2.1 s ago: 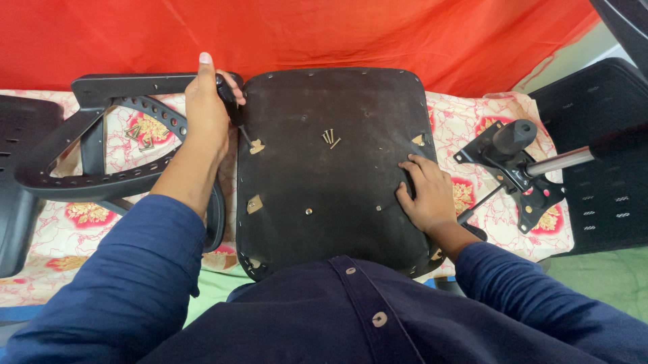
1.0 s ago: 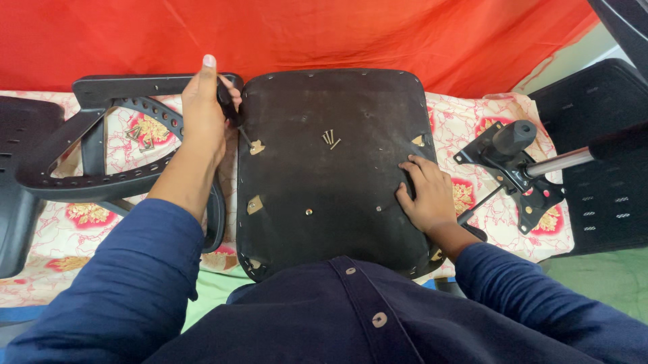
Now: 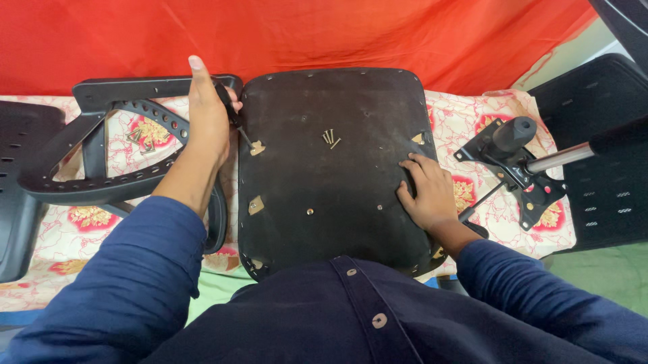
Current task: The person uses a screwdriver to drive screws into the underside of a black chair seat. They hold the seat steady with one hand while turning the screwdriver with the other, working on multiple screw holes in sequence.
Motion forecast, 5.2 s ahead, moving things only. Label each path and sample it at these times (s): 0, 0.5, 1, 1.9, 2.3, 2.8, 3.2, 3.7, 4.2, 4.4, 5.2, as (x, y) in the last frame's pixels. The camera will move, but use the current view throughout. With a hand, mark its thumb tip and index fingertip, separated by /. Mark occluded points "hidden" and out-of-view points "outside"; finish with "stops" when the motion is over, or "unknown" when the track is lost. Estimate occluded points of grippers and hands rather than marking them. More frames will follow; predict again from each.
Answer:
left hand: (191, 61)/(222, 83) (192, 56)/(227, 84) (195, 54)/(222, 80) (204, 59)/(227, 69) (195, 60)/(218, 82) (204, 57)/(223, 84) (181, 62)/(203, 80) (217, 72)/(233, 97) (203, 79)/(212, 93) (195, 75)/(214, 95) (225, 56)/(228, 76)

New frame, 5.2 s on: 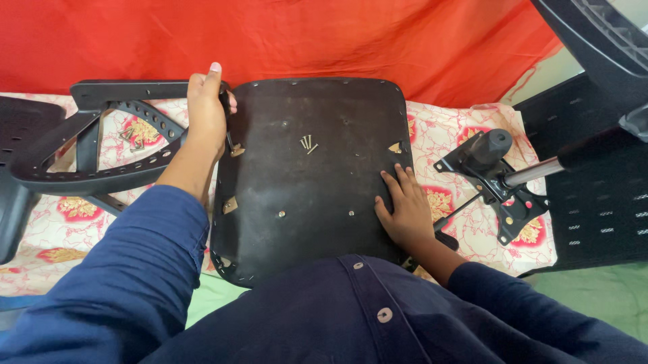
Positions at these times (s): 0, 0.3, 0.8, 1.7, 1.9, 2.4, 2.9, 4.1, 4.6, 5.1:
black-handled screwdriver: (227, 119) (226, 120) (206, 120) (347, 180) (376, 170) (408, 151) (421, 144) (382, 85) (366, 85) (359, 90)
small metal screw: (313, 149) (313, 149) (313, 149) (313, 149) (313, 141) (319, 150) (332, 130) (347, 124) (348, 123) (343, 125)
left hand: (214, 65)/(217, 84) (218, 63)/(219, 87) (162, 76)/(194, 97) (337, 147)/(351, 150) (323, 142)/(321, 138) (314, 155)/(320, 148) (335, 136)/(332, 133) (349, 128)/(347, 119) stops
right hand: (378, 200)/(386, 171) (378, 200)/(385, 171) (377, 200)/(385, 172) (351, 184)/(353, 169) (384, 157)/(388, 145) (414, 141)/(422, 130) (410, 144)/(431, 132) (380, 74)/(400, 65) (359, 82)/(378, 69) (340, 70)/(344, 62)

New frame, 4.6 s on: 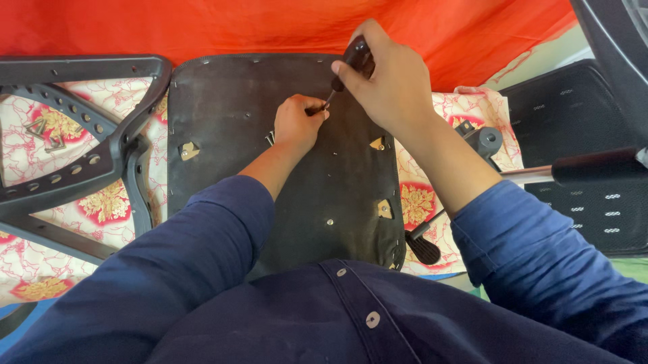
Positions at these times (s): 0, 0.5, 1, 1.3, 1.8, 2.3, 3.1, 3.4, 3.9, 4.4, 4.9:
black-handled screwdriver: (345, 71) (337, 75) (330, 76) (320, 85) (311, 74) (315, 84) (317, 83) (313, 82) (324, 77) (320, 89) (317, 86)
small metal screw: (324, 109) (319, 113) (306, 112) (300, 120) stops
left hand: (326, 114)/(324, 106) (323, 116)/(323, 103) (200, 168)/(183, 149) (202, 174)/(171, 154) stops
right hand: (337, 67)/(359, 52) (315, 53)/(319, 42) (346, 37)/(328, 43) (319, 40)/(332, 55) (316, 23)/(307, 38) (314, 24)/(317, 43) (329, 26)/(315, 41) (317, 36)/(312, 48) (343, 25)/(324, 42) (323, 38)/(332, 51) (318, 40)/(329, 55)

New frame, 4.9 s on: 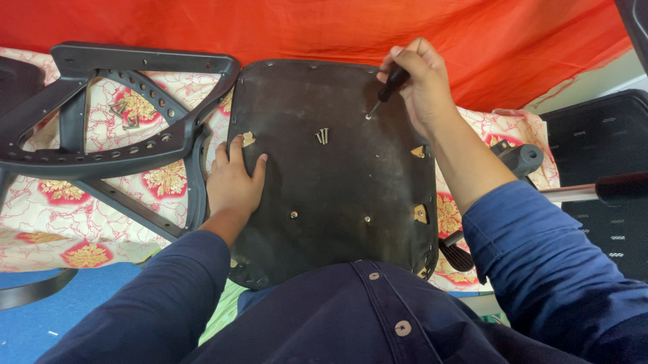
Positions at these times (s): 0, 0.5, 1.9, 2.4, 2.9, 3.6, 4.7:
right hand: (399, 47)/(406, 62) (406, 43)/(390, 50) (405, 40)/(385, 53) (409, 43)/(401, 56) (401, 52)/(407, 65) (400, 56)/(408, 66) (416, 45)/(392, 54)

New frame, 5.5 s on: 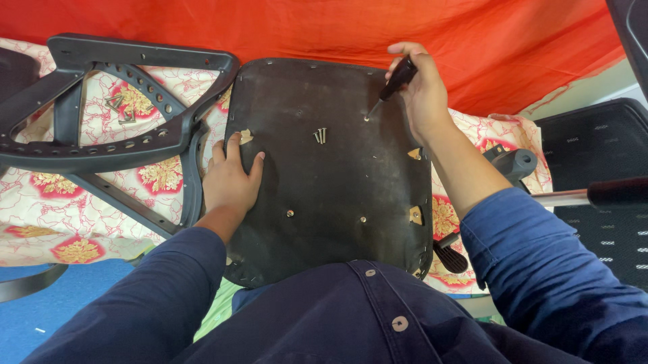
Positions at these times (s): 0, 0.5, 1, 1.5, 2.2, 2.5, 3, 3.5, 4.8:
black-handled screwdriver: (391, 87) (387, 94) (387, 89) (390, 87) (388, 87) (385, 91) (389, 90) (391, 91) (384, 103)
right hand: (418, 50)/(395, 54) (399, 49)/(405, 58) (404, 52)/(402, 61) (416, 55)/(397, 53) (408, 54)/(391, 54) (398, 53)/(400, 62) (413, 53)/(395, 59) (417, 56)/(399, 62) (383, 87)/(412, 80)

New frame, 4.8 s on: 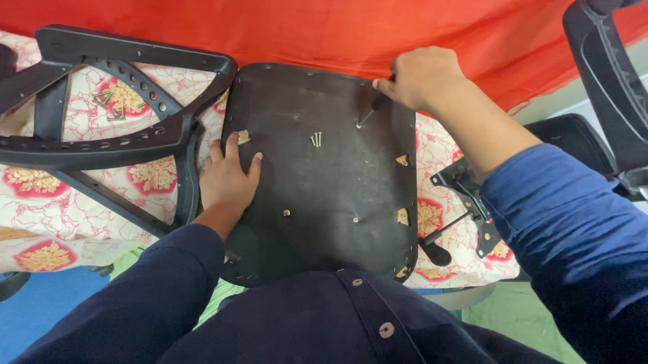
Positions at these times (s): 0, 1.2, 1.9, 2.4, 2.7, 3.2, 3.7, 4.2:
right hand: (377, 88)/(404, 82) (382, 91)/(395, 83) (384, 91)/(399, 74) (375, 87)/(387, 69) (382, 83)/(383, 67) (384, 94)/(401, 81) (388, 102)/(399, 82) (383, 99)/(402, 80)

